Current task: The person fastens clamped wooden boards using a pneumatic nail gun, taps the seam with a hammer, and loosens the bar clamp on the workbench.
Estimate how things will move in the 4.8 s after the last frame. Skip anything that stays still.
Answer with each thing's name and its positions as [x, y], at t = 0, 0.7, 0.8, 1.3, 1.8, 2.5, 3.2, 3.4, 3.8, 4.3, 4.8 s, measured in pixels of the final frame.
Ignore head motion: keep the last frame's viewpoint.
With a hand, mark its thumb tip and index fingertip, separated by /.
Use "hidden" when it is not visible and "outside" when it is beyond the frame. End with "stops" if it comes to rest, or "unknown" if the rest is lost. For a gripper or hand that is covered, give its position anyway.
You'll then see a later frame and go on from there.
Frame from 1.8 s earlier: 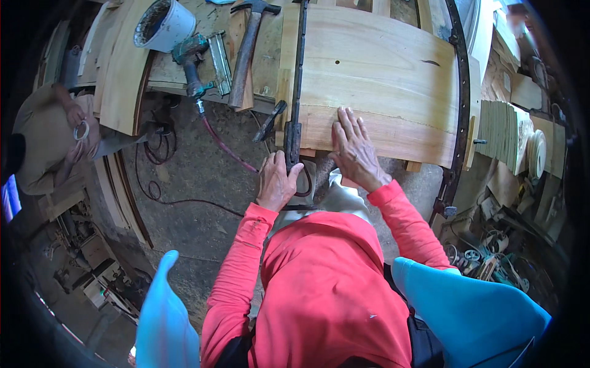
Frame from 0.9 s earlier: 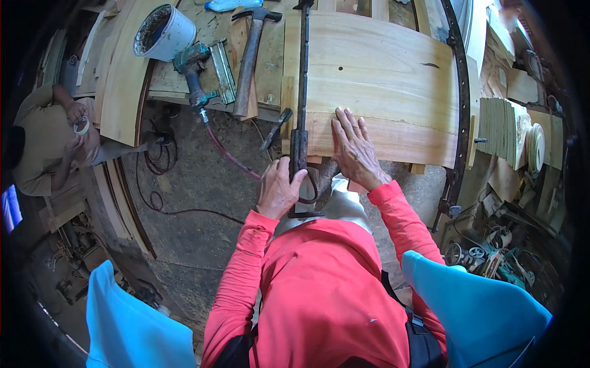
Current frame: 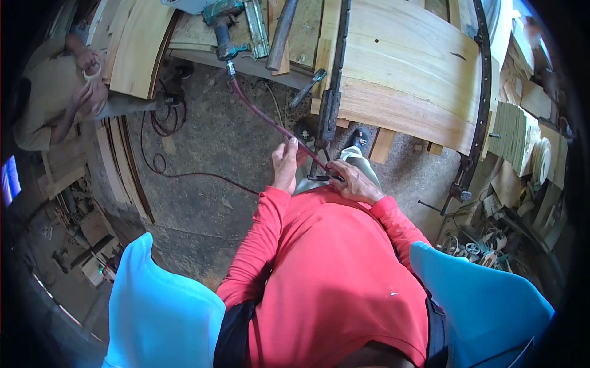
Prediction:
red air hose: [275, 126] [290, 129] [287, 127] [242, 148] [249, 118] stops
teal pneumatic nail gun: [230, 25] [230, 25] [230, 25] [230, 25] [230, 25] [238, 26] [244, 14] [243, 12] [237, 7] stops
claw hammer: [284, 28] [284, 28] [284, 28] [284, 28] [284, 28] [284, 28] [284, 28] [284, 28] [284, 28] [306, 11] [304, 2]
reddish wooden block: [277, 46] [277, 46] [277, 46] [277, 46] [277, 46] [277, 46] [277, 46] [277, 46] [277, 46] [277, 46] [284, 5]
left hand: [293, 139]/[297, 144] [304, 134]/[308, 135] [299, 133]/[304, 133] [247, 151]/[253, 152] [236, 86]/[236, 89] [224, 56]/[214, 45] [220, 38]/[209, 37] [218, 34]/[209, 36] [228, 42]/[219, 38] [311, 48]/[286, 29] [303, 39]/[284, 13]
right hand: [332, 184]/[329, 165] [335, 166]/[338, 164] [336, 170]/[339, 166] [354, 168]/[349, 160] [386, 89]/[395, 66] [396, 109]/[402, 65] [392, 117]/[399, 70] [389, 117]/[397, 70] [387, 116]/[396, 69] [379, 113]/[389, 69] [376, 109]/[387, 64]

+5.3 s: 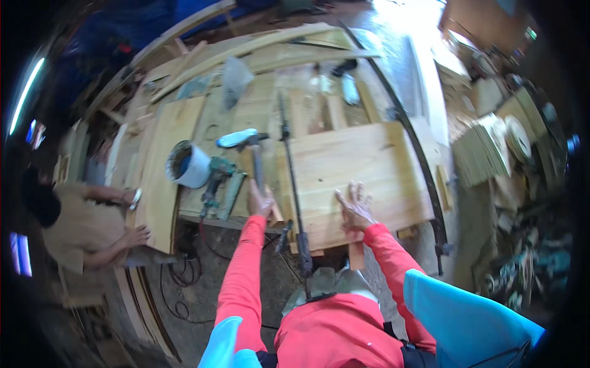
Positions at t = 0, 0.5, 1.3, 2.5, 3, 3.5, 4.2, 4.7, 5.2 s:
claw hammer: [257, 166] [254, 138] [246, 123] [251, 136] stops
reddish wooden block: [267, 195] [265, 150] [254, 125] [259, 142] stops
dark-framed eyeglasses: hidden hidden hidden hidden hidden hidden hidden [408, 279] [410, 324]
left hand: [271, 190]/[259, 179] [269, 165]/[260, 157] [262, 148]/[249, 141] [349, 273]/[332, 265] unknown

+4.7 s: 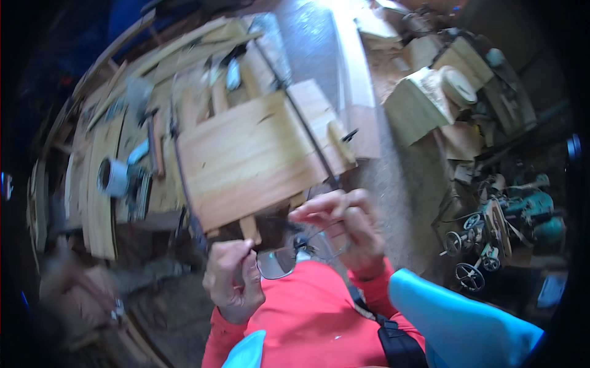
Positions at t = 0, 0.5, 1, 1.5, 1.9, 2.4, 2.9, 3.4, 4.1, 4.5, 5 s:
dark-framed eyeglasses: [300, 248] [321, 299] [368, 258] [296, 297] [328, 353] [337, 344] stops
left hand: [256, 261]/[248, 249] [250, 259]/[250, 251] [252, 266]/[254, 260] [256, 265]/[258, 259] [259, 267]/[260, 261] [249, 274]/[245, 269] [259, 270]/[257, 262] [264, 221]/[246, 202] [263, 226]/[244, 203] [263, 218]/[243, 199] [267, 217]/[245, 205]
right hand: [355, 213]/[339, 217] [347, 305]/[340, 303] outside outside/[299, 364] [329, 356]/[295, 355] [295, 260]/[295, 254] [275, 279]/[270, 270] [298, 248]/[294, 237] [322, 210]/[319, 196] [368, 236]/[368, 223] [383, 211]/[381, 199]

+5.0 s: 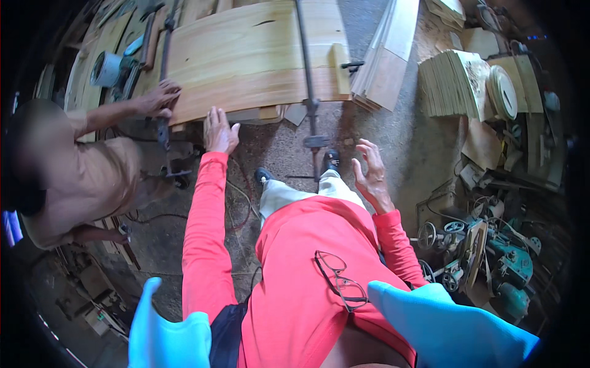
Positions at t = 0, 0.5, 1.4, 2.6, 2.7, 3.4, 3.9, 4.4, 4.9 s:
left hand: [238, 126]/[219, 109] [262, 134]/[251, 123] [364, 151]/[356, 142] [369, 124]/[360, 120] [372, 120]/[363, 116] [365, 107]/[358, 108] [339, 102]/[328, 83] [336, 104]/[323, 77] [343, 102]/[333, 85]
right hand: [357, 160]/[360, 146] [393, 136]/[392, 130] [359, 55]/[353, 60] [345, 61]/[340, 67] [342, 61]/[341, 68] [337, 61]/[331, 67] [336, 61]/[331, 67] [352, 55]/[350, 56] [372, 49]/[364, 49]

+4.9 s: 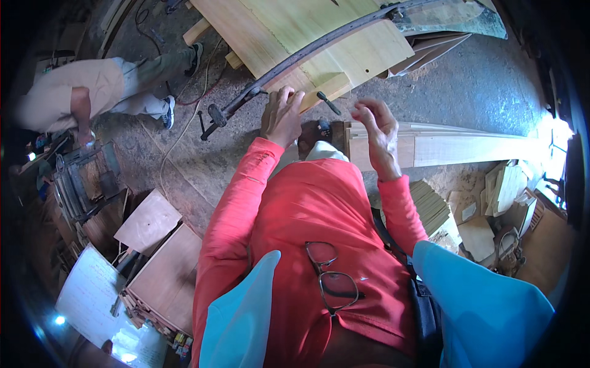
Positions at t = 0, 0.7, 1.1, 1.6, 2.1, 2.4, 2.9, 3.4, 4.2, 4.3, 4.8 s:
dark-framed eyeglasses: [330, 272] [325, 237] [322, 216] [285, 109] [274, 129] [233, 153] [267, 305] [228, 285] hidden hidden hidden
left hand: [293, 113]/[303, 94] [270, 138]/[265, 138] [259, 142]/[269, 139] [245, 159]/[256, 131] [243, 161]/[245, 154] [167, 194]/[173, 186] [170, 336]/[118, 367] [115, 312]/[76, 274] unknown
right hand: [357, 111]/[356, 103] [353, 271]/[307, 285] [353, 242]/[306, 247] [311, 109]/[286, 62] [295, 111]/[290, 114] [247, 76]/[245, 74] unknown

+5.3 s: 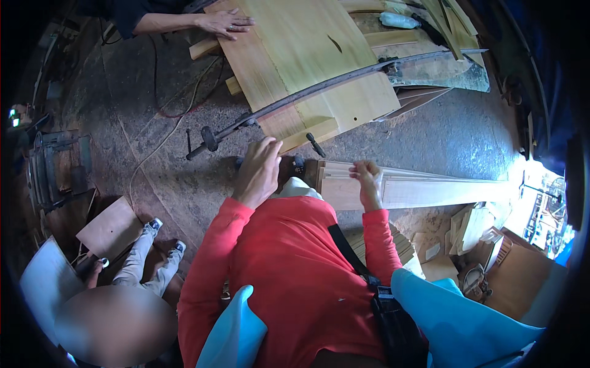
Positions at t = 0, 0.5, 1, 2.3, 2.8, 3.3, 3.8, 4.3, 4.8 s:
claw hammer: outside outside outside outside outside outside [231, 110] [289, 147] [297, 144]
left hand: [277, 157]/[280, 142] [280, 146]/[297, 123] [280, 149]/[299, 125] outside outside outside [237, 153]/[231, 139] [277, 167]/[270, 142] [285, 167]/[283, 141]
right hand: [359, 160]/[355, 163] [342, 167]/[337, 170] [340, 162]/[336, 165] [310, 76]/[317, 39] [306, 79]/[312, 41] [307, 71]/[314, 35] [359, 81]/[369, 76] [353, 133]/[362, 126] [327, 128]/[322, 126]

